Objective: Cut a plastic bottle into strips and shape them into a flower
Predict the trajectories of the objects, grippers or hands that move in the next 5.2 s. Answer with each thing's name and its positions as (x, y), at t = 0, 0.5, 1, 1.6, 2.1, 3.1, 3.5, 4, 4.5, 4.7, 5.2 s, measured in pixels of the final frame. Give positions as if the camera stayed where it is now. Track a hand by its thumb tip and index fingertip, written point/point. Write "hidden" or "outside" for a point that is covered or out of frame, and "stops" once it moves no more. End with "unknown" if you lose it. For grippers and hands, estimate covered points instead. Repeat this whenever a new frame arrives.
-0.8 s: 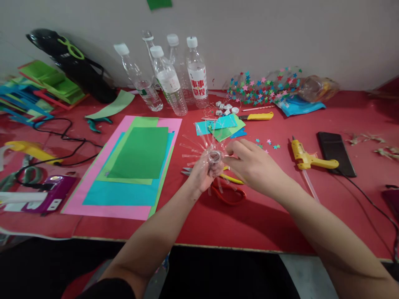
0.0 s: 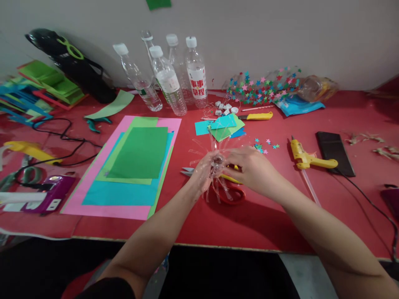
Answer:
left hand: (219, 150)/(219, 159) (221, 153)/(215, 163) (217, 149)/(214, 158) (216, 150)/(215, 156) (216, 146)/(215, 159) (216, 150)/(218, 155) (217, 151)/(220, 153) (222, 153)/(222, 155) stops
right hand: (223, 167)/(223, 171) (223, 159)/(224, 166) (221, 165)/(222, 170) (223, 167)/(224, 168) (255, 152)/(243, 150) (235, 150)/(237, 156) (229, 151)/(229, 152) (227, 156)/(226, 161) (233, 150)/(232, 155) (231, 151)/(232, 154) (236, 146)/(237, 156)

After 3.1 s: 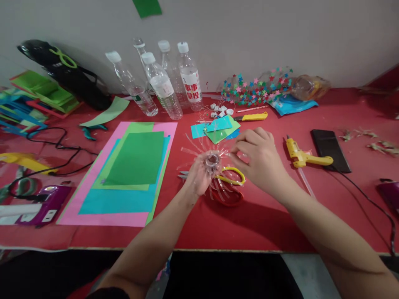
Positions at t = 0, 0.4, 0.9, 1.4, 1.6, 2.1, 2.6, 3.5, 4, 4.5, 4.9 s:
right hand: (230, 152)/(232, 158) (225, 153)/(225, 154) (223, 158)/(223, 163) (228, 152)/(228, 157) (226, 153)/(228, 156) (231, 148)/(233, 158) (225, 158)/(227, 159) (219, 161)/(220, 170) (223, 159)/(224, 159) (227, 153)/(231, 161) (224, 158)/(226, 159)

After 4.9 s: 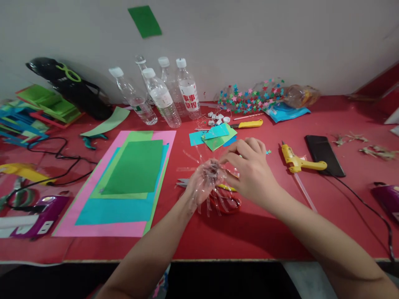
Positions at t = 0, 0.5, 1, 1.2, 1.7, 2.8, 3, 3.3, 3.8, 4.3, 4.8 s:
clear plastic bottle top cut into strips: (213, 173) (211, 170) (208, 166) (210, 166) (211, 167) (215, 161) (213, 163) (216, 166) (218, 169) stops
left hand: (213, 164)/(215, 163) (212, 162)/(215, 165) (208, 159)/(211, 162) (211, 160)/(214, 163) (210, 159)/(213, 165) (211, 156)/(212, 154) (210, 159)/(211, 155) (214, 162)/(216, 159) (219, 165)/(222, 166) (222, 169)/(223, 173) (217, 159)/(219, 174)
right hand: (220, 166)/(222, 166) (241, 163)/(240, 157) (232, 175)/(234, 178) (225, 190)/(225, 188) (233, 179)/(234, 181) (262, 149)/(255, 154) (250, 150)/(246, 155) (242, 156)/(238, 157) (247, 154)/(239, 155) (236, 165)/(231, 164) (233, 165)/(232, 170)

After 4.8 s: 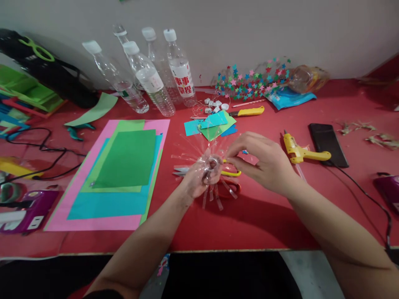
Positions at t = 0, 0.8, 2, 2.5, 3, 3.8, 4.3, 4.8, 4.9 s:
right hand: (231, 156)/(230, 162) (224, 163)/(220, 165) (224, 167)/(229, 167) (225, 165)/(221, 161) (220, 171)/(218, 175) (218, 169)/(214, 172) (219, 166)/(219, 171) (222, 165)/(218, 165) (223, 164)/(217, 163)

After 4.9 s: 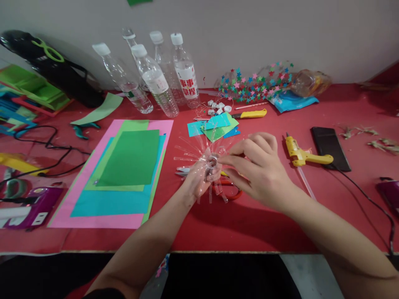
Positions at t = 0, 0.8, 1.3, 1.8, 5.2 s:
right hand: (227, 165)/(221, 163) (222, 168)/(222, 172) (222, 167)/(222, 171) (236, 167)/(231, 162) (221, 169)/(220, 162)

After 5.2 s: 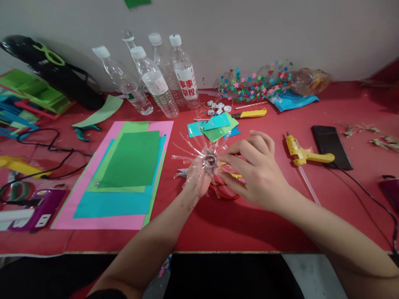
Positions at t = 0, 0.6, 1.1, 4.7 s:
right hand: (222, 169)/(220, 162) (229, 162)/(231, 170) (223, 169)/(220, 160) (231, 170)/(225, 162)

